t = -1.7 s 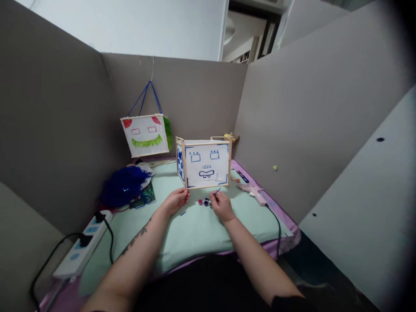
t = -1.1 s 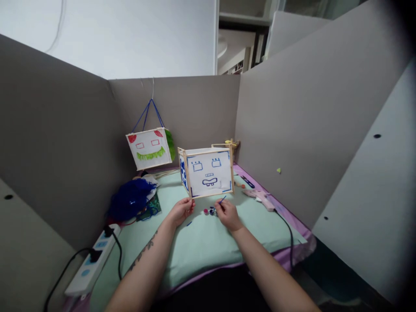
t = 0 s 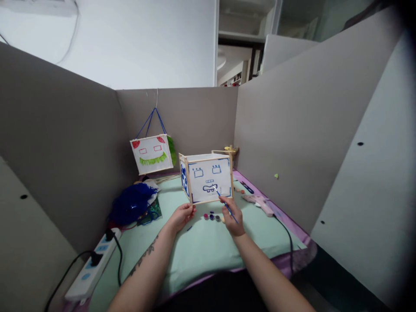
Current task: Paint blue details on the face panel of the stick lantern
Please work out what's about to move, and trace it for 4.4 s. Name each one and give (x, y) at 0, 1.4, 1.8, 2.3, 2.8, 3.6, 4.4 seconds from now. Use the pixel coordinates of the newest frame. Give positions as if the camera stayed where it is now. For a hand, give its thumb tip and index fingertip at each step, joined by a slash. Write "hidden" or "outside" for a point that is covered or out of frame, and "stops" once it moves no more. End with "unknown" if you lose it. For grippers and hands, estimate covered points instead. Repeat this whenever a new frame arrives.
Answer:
right hand: (224, 207)/(220, 199) (220, 208)/(218, 198) (219, 208)/(216, 198) (217, 208)/(214, 197) (217, 207)/(214, 198) (220, 207)/(217, 198) (220, 195)/(217, 191)

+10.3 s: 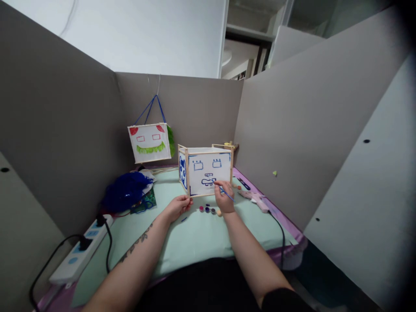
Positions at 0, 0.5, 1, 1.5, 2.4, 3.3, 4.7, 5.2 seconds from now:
right hand: (218, 186)/(214, 184) (220, 184)/(217, 182) (223, 182)/(221, 181) (224, 185)/(221, 183) (222, 184)/(219, 182) (217, 194)/(215, 202) (225, 192)/(219, 190) (221, 189)/(217, 185)

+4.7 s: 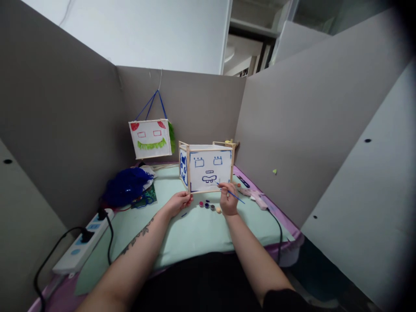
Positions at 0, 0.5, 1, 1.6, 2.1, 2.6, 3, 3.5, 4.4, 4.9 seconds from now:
right hand: (224, 189)/(219, 187) (221, 186)/(217, 182) (221, 185)/(217, 181) (221, 185)/(217, 181) (222, 184)/(218, 181) (224, 184)/(219, 180) (223, 184)/(219, 180) (219, 186)/(215, 181) stops

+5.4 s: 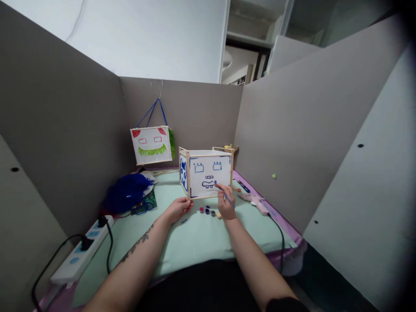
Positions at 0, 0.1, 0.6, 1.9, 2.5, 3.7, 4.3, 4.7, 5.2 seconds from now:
thin blue paintbrush: (224, 194) (224, 194) (225, 194) (211, 196) (212, 196) (224, 197) stops
right hand: (221, 191)/(216, 186) (221, 191)/(216, 185) (221, 192)/(216, 186) (208, 201)/(210, 207) (209, 201)/(209, 205) (218, 192)/(216, 185) stops

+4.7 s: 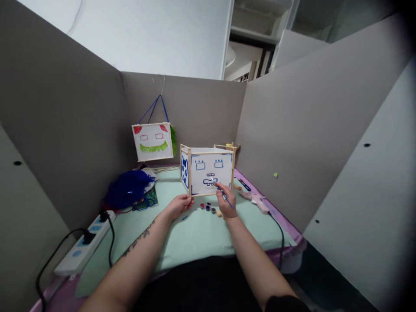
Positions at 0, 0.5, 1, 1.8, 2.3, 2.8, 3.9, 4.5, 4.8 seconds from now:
thin blue paintbrush: (223, 193) (225, 194) (228, 193) (213, 194) (214, 194) (212, 193) (233, 193) (230, 192) (224, 191)
right hand: (219, 190)/(215, 184) (221, 191)/(217, 185) (222, 192)/(218, 193) (210, 198)/(209, 203) (209, 198)/(209, 203) (208, 199)/(209, 205) (230, 191)/(224, 195) (227, 192)/(222, 192) (218, 188)/(214, 186)

